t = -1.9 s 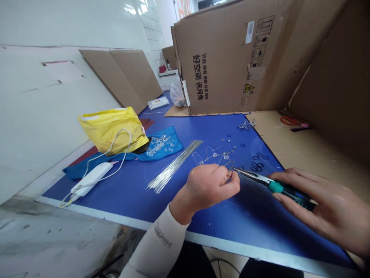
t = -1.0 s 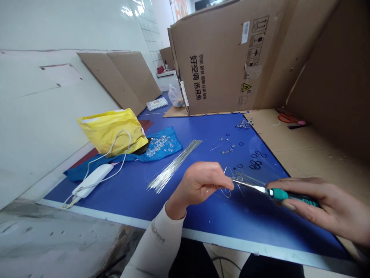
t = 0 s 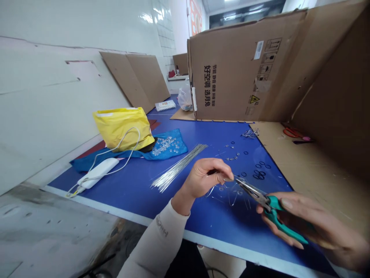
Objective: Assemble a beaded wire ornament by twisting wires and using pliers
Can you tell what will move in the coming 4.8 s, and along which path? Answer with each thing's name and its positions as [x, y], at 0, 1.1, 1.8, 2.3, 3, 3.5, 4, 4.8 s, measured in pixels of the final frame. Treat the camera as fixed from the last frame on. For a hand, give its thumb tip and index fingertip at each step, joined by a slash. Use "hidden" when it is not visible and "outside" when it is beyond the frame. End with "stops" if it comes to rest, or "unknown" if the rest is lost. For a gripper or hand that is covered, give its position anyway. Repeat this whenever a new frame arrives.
green-handled needle-nose pliers: [272, 205] [270, 189] [267, 190] [268, 191] [269, 192] [273, 175] [276, 179] [283, 198]
beaded wire ornament: [229, 189] [230, 187] [228, 187] [229, 187] [230, 187] [232, 186] [230, 185] [228, 181]
left hand: [233, 177]/[229, 180] [235, 170]/[227, 169] [236, 171]/[229, 169] [235, 173]/[230, 171] [236, 172]/[228, 171] [235, 169]/[229, 170] [236, 167]/[229, 168] [240, 173]/[236, 172]
right hand: [277, 200]/[262, 221] [272, 201]/[266, 182] [268, 200]/[265, 183] [271, 199]/[262, 188] [272, 194]/[258, 195] [272, 178]/[269, 174] [275, 173]/[277, 172] [235, 162]/[234, 167]

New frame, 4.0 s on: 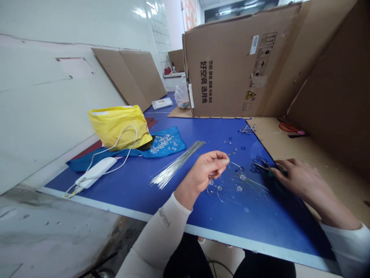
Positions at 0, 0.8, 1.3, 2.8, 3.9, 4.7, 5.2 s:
green-handled needle-nose pliers: [272, 172] [276, 185] stops
left hand: [233, 161]/[227, 162] [237, 167]/[233, 166] [232, 163]/[241, 160] [231, 161]/[228, 162] [229, 155]/[226, 163] [227, 154]/[225, 163] [224, 154]/[225, 161]
right hand: [271, 166]/[273, 165] [232, 156]/[232, 161] [239, 153]/[237, 159] [233, 149]/[234, 155] [233, 152]/[234, 157] [234, 149]/[235, 154] [234, 147]/[236, 152]

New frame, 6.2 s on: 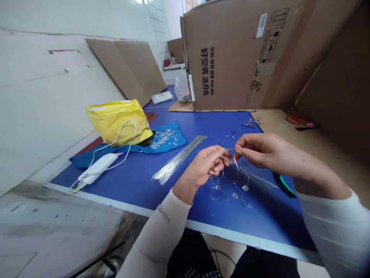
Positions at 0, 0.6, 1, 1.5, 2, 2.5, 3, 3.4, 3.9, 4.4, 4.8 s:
left hand: [226, 148]/[228, 156] [225, 148]/[231, 157] [227, 147]/[227, 156] [227, 149]/[228, 159] [226, 150]/[227, 160] [227, 150]/[226, 159] [228, 149]/[227, 160] [227, 150]/[227, 161] [226, 151]/[227, 160] [228, 154]/[229, 159] [231, 155]/[229, 159]
right hand: [233, 151]/[237, 158] [236, 143]/[237, 149] [233, 147]/[232, 152] [231, 144]/[234, 152] [228, 148]/[231, 155] [232, 143]/[233, 149] [231, 147]/[231, 153] [230, 147]/[232, 155] [227, 151]/[232, 156] [227, 147]/[233, 153] [230, 145]/[233, 152]

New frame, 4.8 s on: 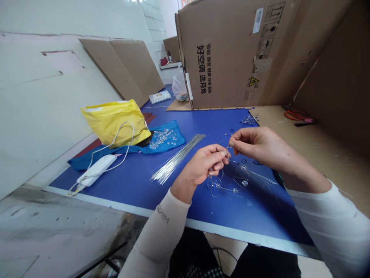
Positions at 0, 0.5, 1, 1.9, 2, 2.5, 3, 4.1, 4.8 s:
beaded wire ornament: [231, 172] [230, 174] [223, 163] [220, 162] [219, 163] [219, 163] [219, 164] [223, 168] [225, 169]
left hand: [229, 153]/[228, 157] [231, 153]/[225, 156] [218, 143]/[216, 147] [218, 144]/[215, 148] [217, 144]/[215, 148] [217, 145]/[215, 148] [218, 147]/[216, 149] [223, 152]/[220, 153] [225, 155]/[223, 155]
right hand: [228, 143]/[232, 150] [229, 143]/[232, 151] [236, 158]/[239, 159] [227, 150]/[221, 148] [227, 149]/[220, 148] [226, 153]/[219, 149] [225, 150]/[219, 149] [222, 144]/[223, 151] [224, 147]/[225, 151]

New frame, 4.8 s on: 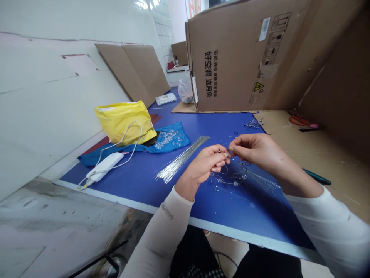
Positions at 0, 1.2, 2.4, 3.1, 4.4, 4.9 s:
left hand: [229, 157]/[228, 157] [229, 160]/[230, 158] [233, 148]/[225, 151] [234, 149]/[226, 153] [238, 154]/[227, 157] [236, 154]/[226, 157]
right hand: [229, 148]/[230, 153] [232, 147]/[230, 155] [234, 141]/[234, 148] [232, 143]/[231, 150] [228, 147]/[229, 153] [228, 145]/[231, 154]

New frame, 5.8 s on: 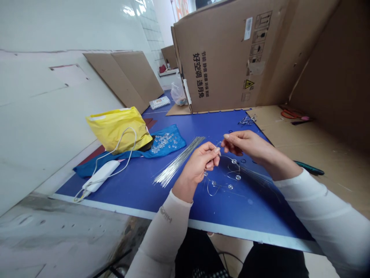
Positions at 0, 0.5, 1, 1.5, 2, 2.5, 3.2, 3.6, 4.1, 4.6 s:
left hand: [223, 149]/[216, 154] [223, 148]/[215, 154] [223, 150]/[216, 154] [223, 147]/[216, 151] [227, 151]/[218, 154] [221, 145]/[214, 150] [221, 144]/[214, 152] [220, 144]/[213, 151] [219, 143]/[212, 149] [216, 143]/[211, 150]
right hand: [220, 137]/[224, 149] [219, 144]/[222, 150] [218, 147]/[216, 145] [223, 145]/[223, 148] [226, 150]/[228, 152] [229, 142]/[226, 145] [225, 146]/[225, 151] stops

